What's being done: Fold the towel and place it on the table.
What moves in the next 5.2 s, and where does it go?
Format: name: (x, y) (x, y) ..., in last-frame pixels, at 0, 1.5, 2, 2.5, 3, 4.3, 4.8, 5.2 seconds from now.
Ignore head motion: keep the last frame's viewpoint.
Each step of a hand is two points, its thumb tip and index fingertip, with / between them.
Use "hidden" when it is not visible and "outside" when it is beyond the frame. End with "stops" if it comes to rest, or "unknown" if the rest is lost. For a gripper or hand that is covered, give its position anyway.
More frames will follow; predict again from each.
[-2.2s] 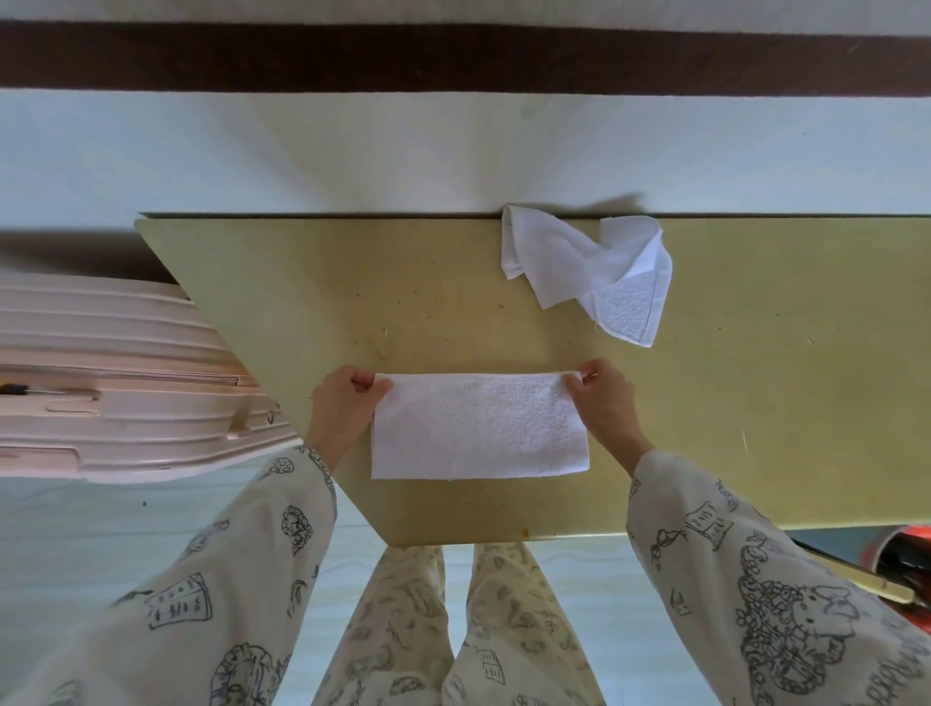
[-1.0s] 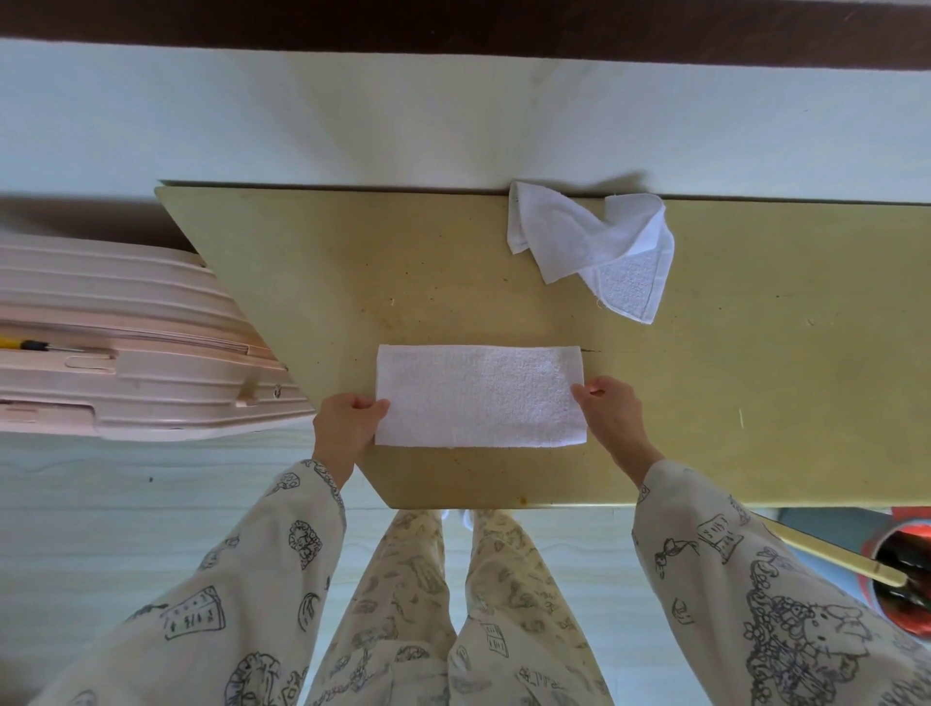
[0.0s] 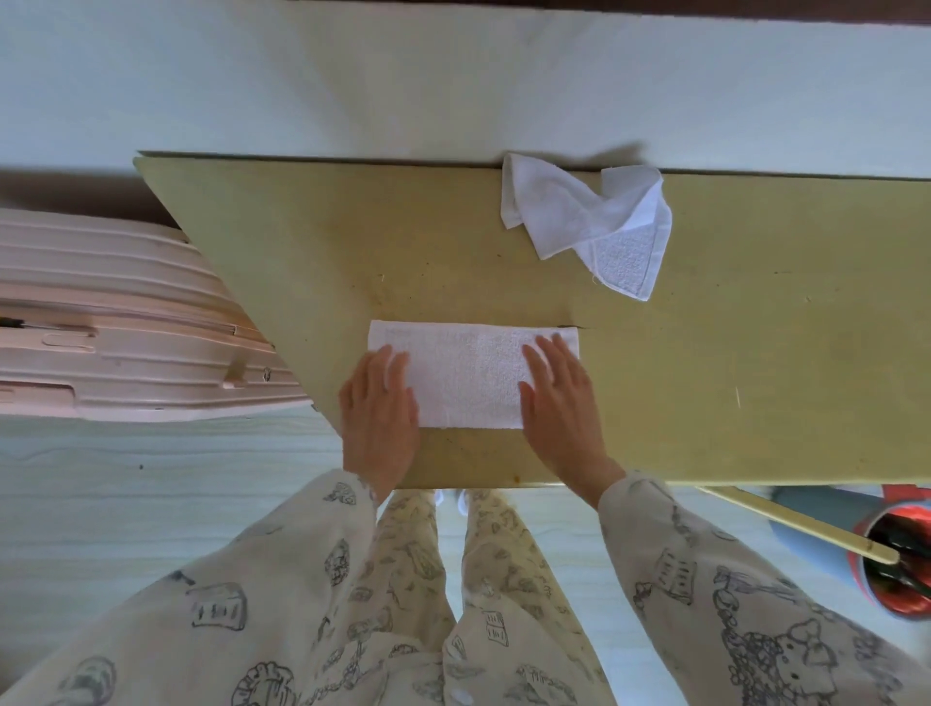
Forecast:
small white towel: (473, 376) (470, 377) (457, 361) (510, 345) (512, 349) stops
left hand: (405, 391)/(399, 358) (384, 361)/(361, 365) (390, 331)/(387, 322) (523, 330)/(514, 318) (529, 342)/(533, 330) (511, 372)/(502, 319) (466, 412)/(451, 377) (472, 400)/(469, 361)
right hand: (525, 380)/(529, 351) (464, 379)/(473, 335) (450, 368)/(462, 322) (556, 355)/(543, 357) (548, 347)/(540, 365) (569, 360)/(572, 335) (529, 362)/(538, 322) (528, 362)/(539, 319)

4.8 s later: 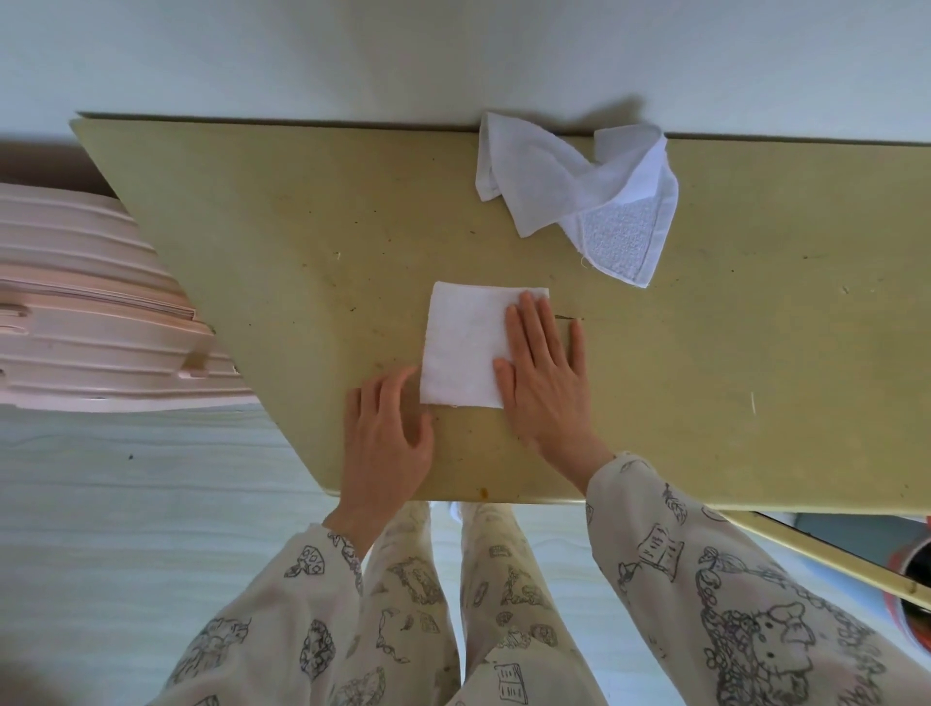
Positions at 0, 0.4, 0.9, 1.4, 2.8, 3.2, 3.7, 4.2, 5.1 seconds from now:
small white towel: (484, 345) (484, 345) (484, 345) (484, 345) (487, 370) (482, 369) (172, 531) hidden hidden
left hand: (426, 410)/(410, 370) (433, 397)/(433, 352) (390, 404)/(406, 349) (458, 331)/(448, 282) (490, 325)/(464, 305) (499, 345)/(487, 342) (99, 522)/(121, 484) unknown
right hand: (503, 356)/(517, 309) (502, 355)/(518, 305) (502, 355)/(518, 307) (502, 355)/(518, 308) (533, 338)/(537, 319) (502, 355)/(524, 304) (186, 456)/(252, 453) unknown

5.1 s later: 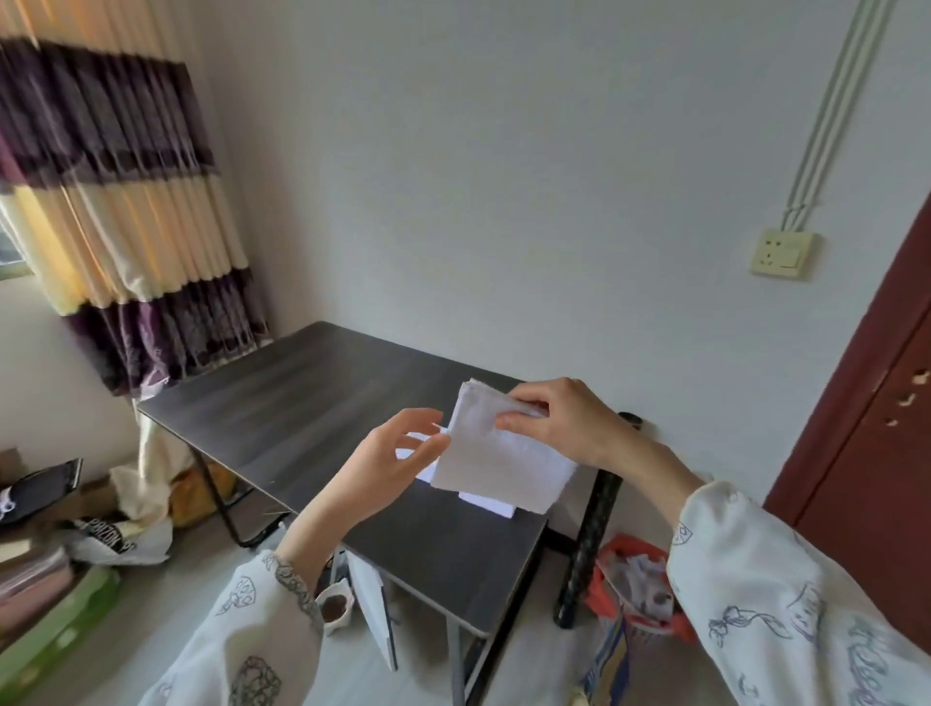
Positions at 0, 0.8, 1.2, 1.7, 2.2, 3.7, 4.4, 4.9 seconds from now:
small white towel: (502, 451) (487, 382) (493, 441) (497, 464) (496, 468) hidden hidden hidden
left hand: (446, 434)/(450, 419) (483, 352)/(487, 364) (482, 415)/(485, 425) (481, 446)/(484, 452) (480, 448)/(482, 453) unknown
right hand: (493, 417)/(502, 424) (505, 366)/(502, 382) (516, 437)/(517, 441) (521, 453)/(521, 454) (521, 460)/(521, 463) unknown

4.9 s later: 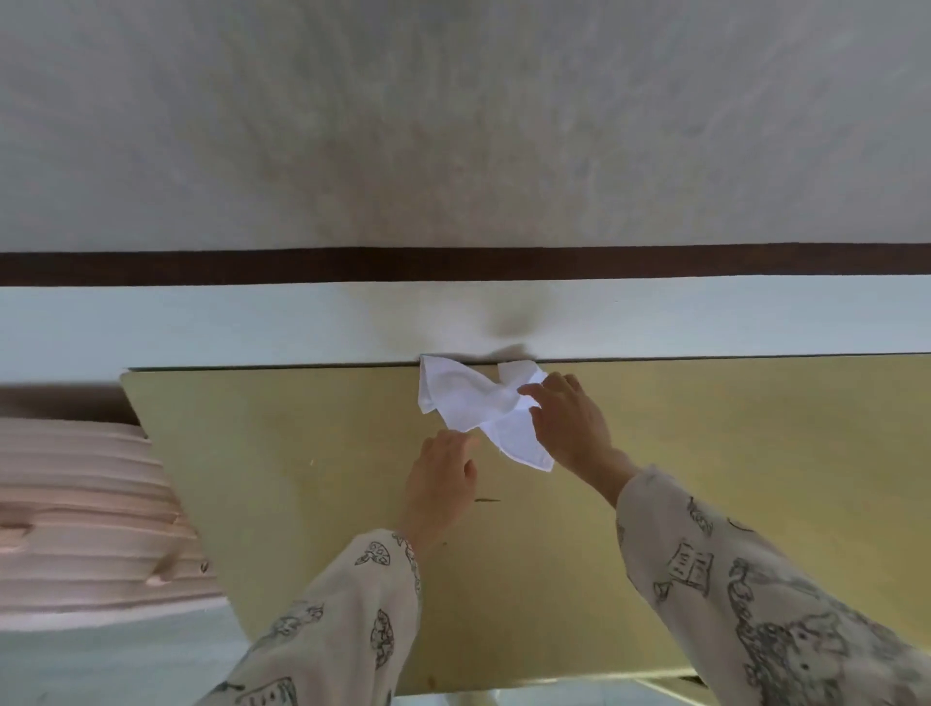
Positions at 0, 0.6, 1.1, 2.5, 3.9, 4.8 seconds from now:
small white towel: (489, 408) (506, 416) (477, 344) (500, 530) (494, 525) (489, 525)
left hand: (463, 457)/(474, 439) (444, 359)/(452, 353) (394, 303)/(382, 309) (410, 488)/(406, 497) (468, 535)/(461, 494) (410, 514)/(393, 513)
right hand: (539, 403)/(520, 380) (513, 367)/(525, 373) (582, 304)/(580, 307) (569, 470)/(567, 473) (519, 527)/(527, 479) (477, 525)/(485, 479)

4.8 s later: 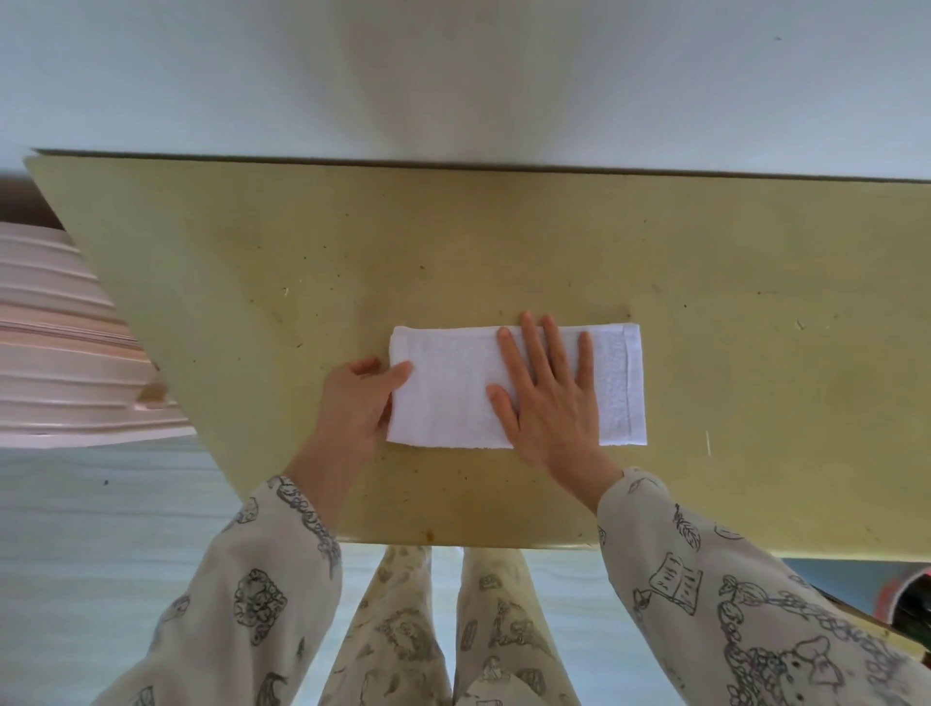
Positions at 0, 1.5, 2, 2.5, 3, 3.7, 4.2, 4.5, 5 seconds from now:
small white towel: (509, 386) (585, 384) (585, 384) (587, 385) (590, 385) (588, 387) (592, 387) (593, 385) (577, 385)
left hand: (410, 365)/(390, 362) (556, 362)/(558, 345) (567, 404)/(580, 352) (565, 409)/(580, 351) (577, 392)/(583, 341) (588, 447)/(588, 332) (575, 376)/(570, 330) (560, 381)/(560, 343) (559, 391)/(547, 335)
right hand: (494, 383)/(509, 330) (646, 385)/(641, 392) (645, 383)/(650, 373) (639, 357)/(643, 358) (646, 359)/(647, 361) (643, 411)/(649, 416) (659, 423)/(663, 410) (667, 411)/(663, 394) (592, 392)/(613, 347)

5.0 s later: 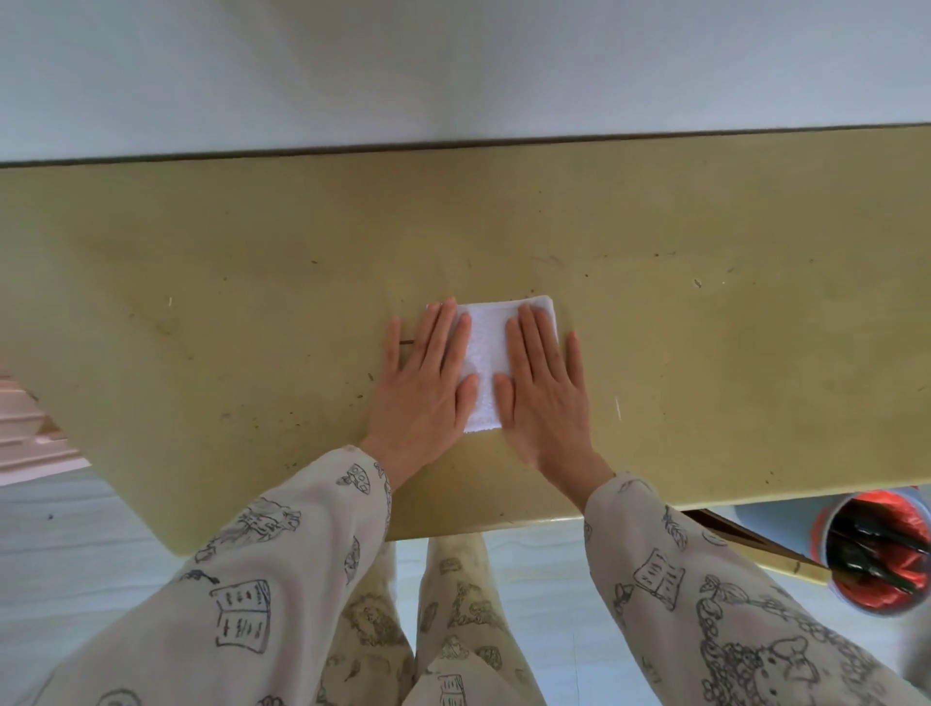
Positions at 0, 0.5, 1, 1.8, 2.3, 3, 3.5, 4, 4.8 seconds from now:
small white towel: (489, 365) (488, 380) (484, 404) outside hidden hidden hidden outside outside
left hand: (469, 374)/(453, 318) (441, 340)/(431, 319) (497, 340)/(478, 333) unknown
right hand: (503, 371)/(521, 323) (542, 341)/(539, 336) (523, 355)/(523, 335) unknown

